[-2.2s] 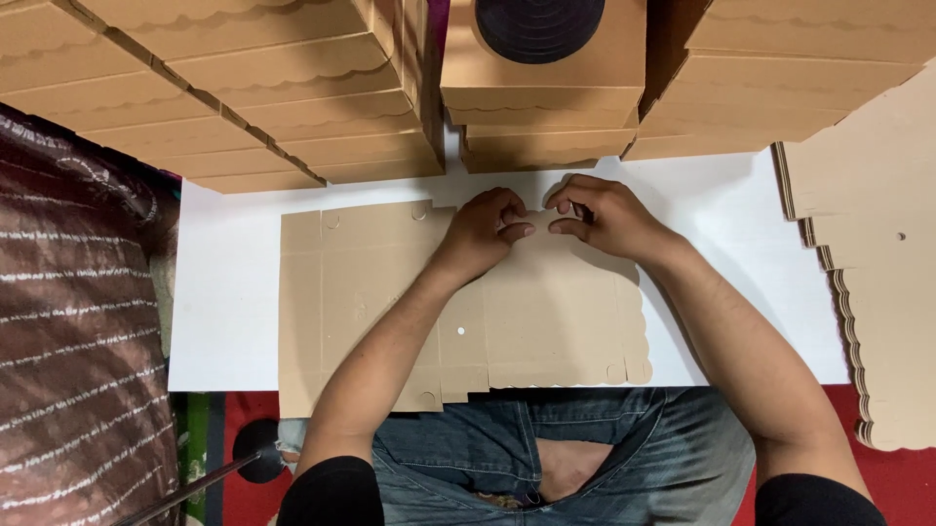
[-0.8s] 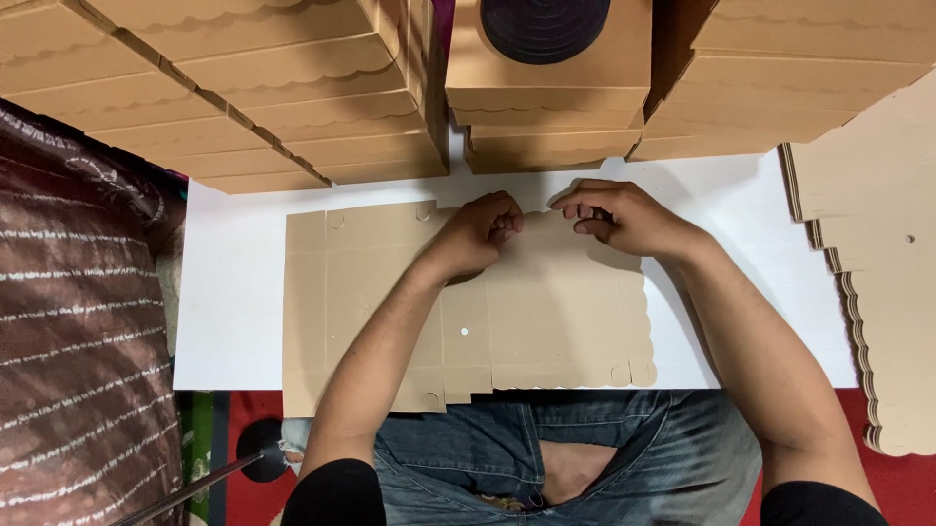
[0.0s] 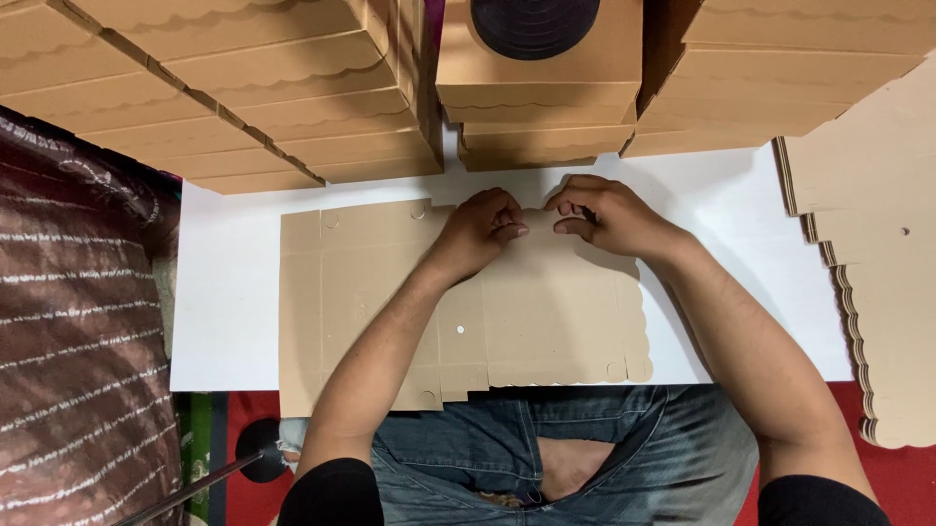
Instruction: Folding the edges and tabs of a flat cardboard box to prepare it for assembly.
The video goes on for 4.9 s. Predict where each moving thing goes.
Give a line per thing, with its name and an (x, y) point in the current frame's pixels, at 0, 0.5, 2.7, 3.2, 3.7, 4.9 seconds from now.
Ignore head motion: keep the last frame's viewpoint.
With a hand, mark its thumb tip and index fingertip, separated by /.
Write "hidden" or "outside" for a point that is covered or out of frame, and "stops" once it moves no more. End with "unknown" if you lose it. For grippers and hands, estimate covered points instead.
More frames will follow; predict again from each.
flat die-cut cardboard box blank: (461, 297) (459, 298) (488, 327) (488, 327) (488, 327) (462, 300)
left hand: (518, 229)/(518, 222) (501, 226)/(516, 232) (620, 91)/(594, 91) (807, 91)/(735, 109) (693, 156)/(683, 103) (503, 224)/(499, 216)

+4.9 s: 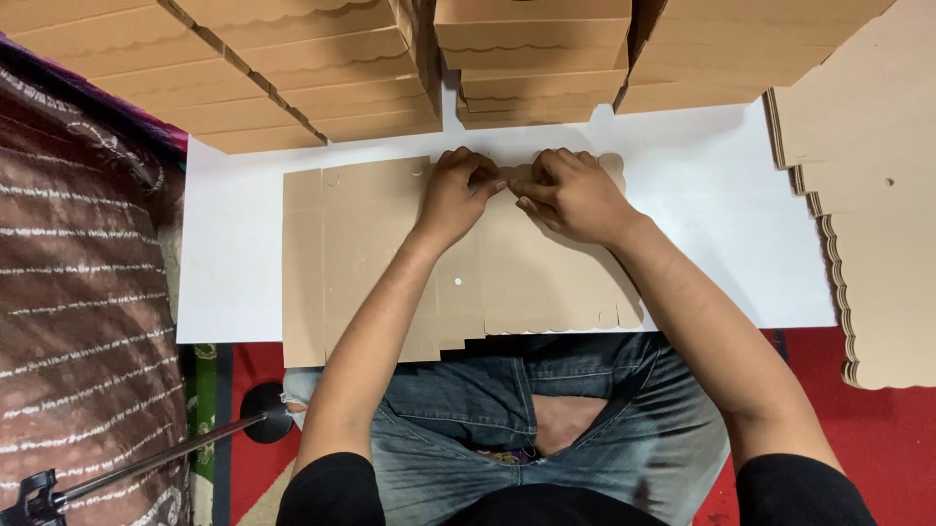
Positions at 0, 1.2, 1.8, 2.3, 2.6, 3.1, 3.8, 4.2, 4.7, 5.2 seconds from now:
left hand: (500, 182)/(495, 175) (512, 183)/(494, 172) (481, 185)/(493, 176) (511, 184)/(496, 168) (507, 182)/(497, 167) (478, 184)/(493, 165) (519, 183)/(494, 167) (508, 185)/(494, 169) (484, 183)/(494, 171) (490, 184)/(494, 171)
right hand: (523, 202)/(525, 192) (539, 181)/(576, 183) (561, 180)/(574, 170) (533, 185)/(568, 173) (545, 183)/(567, 170) (570, 178)/(578, 168) (536, 183)/(577, 178) (542, 180)/(577, 173) (560, 176)/(578, 165) (559, 176)/(576, 162)

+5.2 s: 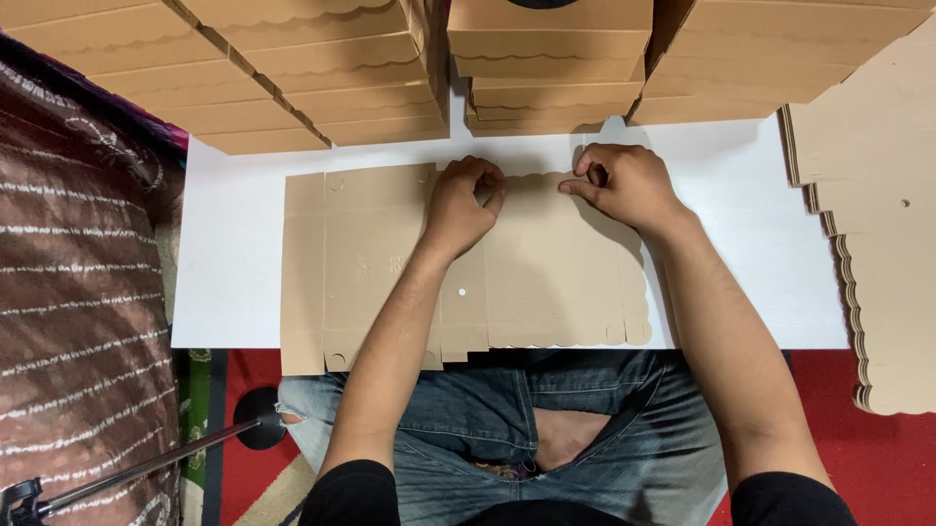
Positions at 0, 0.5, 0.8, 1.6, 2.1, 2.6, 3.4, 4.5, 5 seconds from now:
right hand: (567, 187)/(585, 174) (566, 186)/(584, 173) (568, 187)/(581, 172) (574, 187)/(570, 171) (590, 188)/(579, 175) (565, 188)/(576, 172) (579, 190)/(576, 166) (602, 189)/(596, 167) (588, 195)/(593, 175)

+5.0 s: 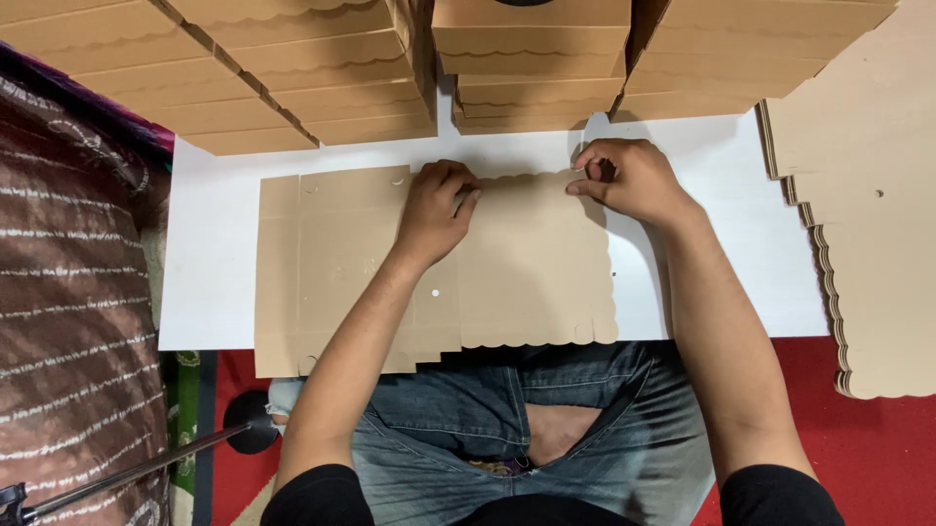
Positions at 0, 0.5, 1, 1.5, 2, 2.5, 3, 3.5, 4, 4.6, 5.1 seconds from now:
flat die-cut cardboard box blank: (436, 263) (412, 269) stops
left hand: (474, 189)/(476, 186) (456, 197)/(457, 195) (457, 194)/(458, 194) (456, 193)/(457, 192) (456, 194)/(456, 192) (455, 193)/(456, 192) (457, 194)/(457, 191) (457, 194)/(457, 193) (456, 193)/(457, 191) (457, 194)/(457, 192) (465, 202)/(457, 193)
right hand: (575, 191)/(580, 171) (570, 199)/(574, 174) (562, 198)/(574, 175) (567, 197)/(574, 176) (570, 197)/(574, 175) (573, 196)/(576, 177) (569, 197)/(573, 177) (567, 198)/(572, 177) (575, 193)/(571, 179) (561, 196)/(569, 175) (539, 200)/(567, 174)

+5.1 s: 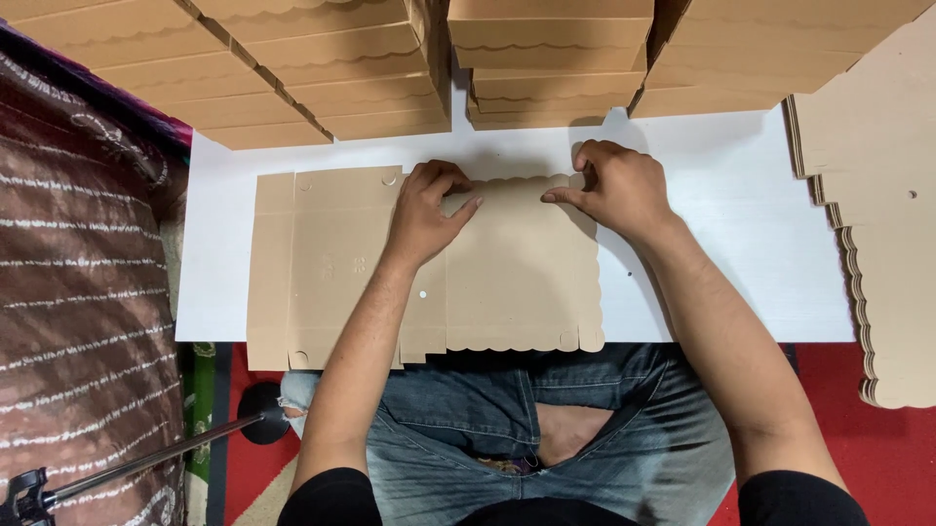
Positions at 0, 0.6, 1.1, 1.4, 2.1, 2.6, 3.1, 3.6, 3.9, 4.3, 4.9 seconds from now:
flat die-cut cardboard box blank: (424, 264) (424, 266) (425, 266) (424, 267) (426, 267) (424, 266) (424, 266) (423, 266) (423, 266) (439, 262) (450, 265)
left hand: (477, 198)/(469, 190) (458, 200)/(464, 187) (471, 200)/(466, 179) (471, 200)/(466, 179) (470, 204)/(473, 180) (470, 209)/(476, 203) (479, 211)/(475, 213) (481, 205)/(477, 205) (480, 203)/(477, 203) (499, 198)/(497, 198) (529, 196)/(511, 197)
right hand: (552, 197)/(582, 171) (553, 196)/(574, 173) (552, 195)/(565, 172) (550, 196)/(558, 173) (551, 198)/(549, 182) (551, 207)/(552, 199) (545, 209)/(551, 206) (540, 210)/(539, 203) (540, 210)/(536, 202) (553, 199)/(551, 195) (548, 195)/(564, 194)

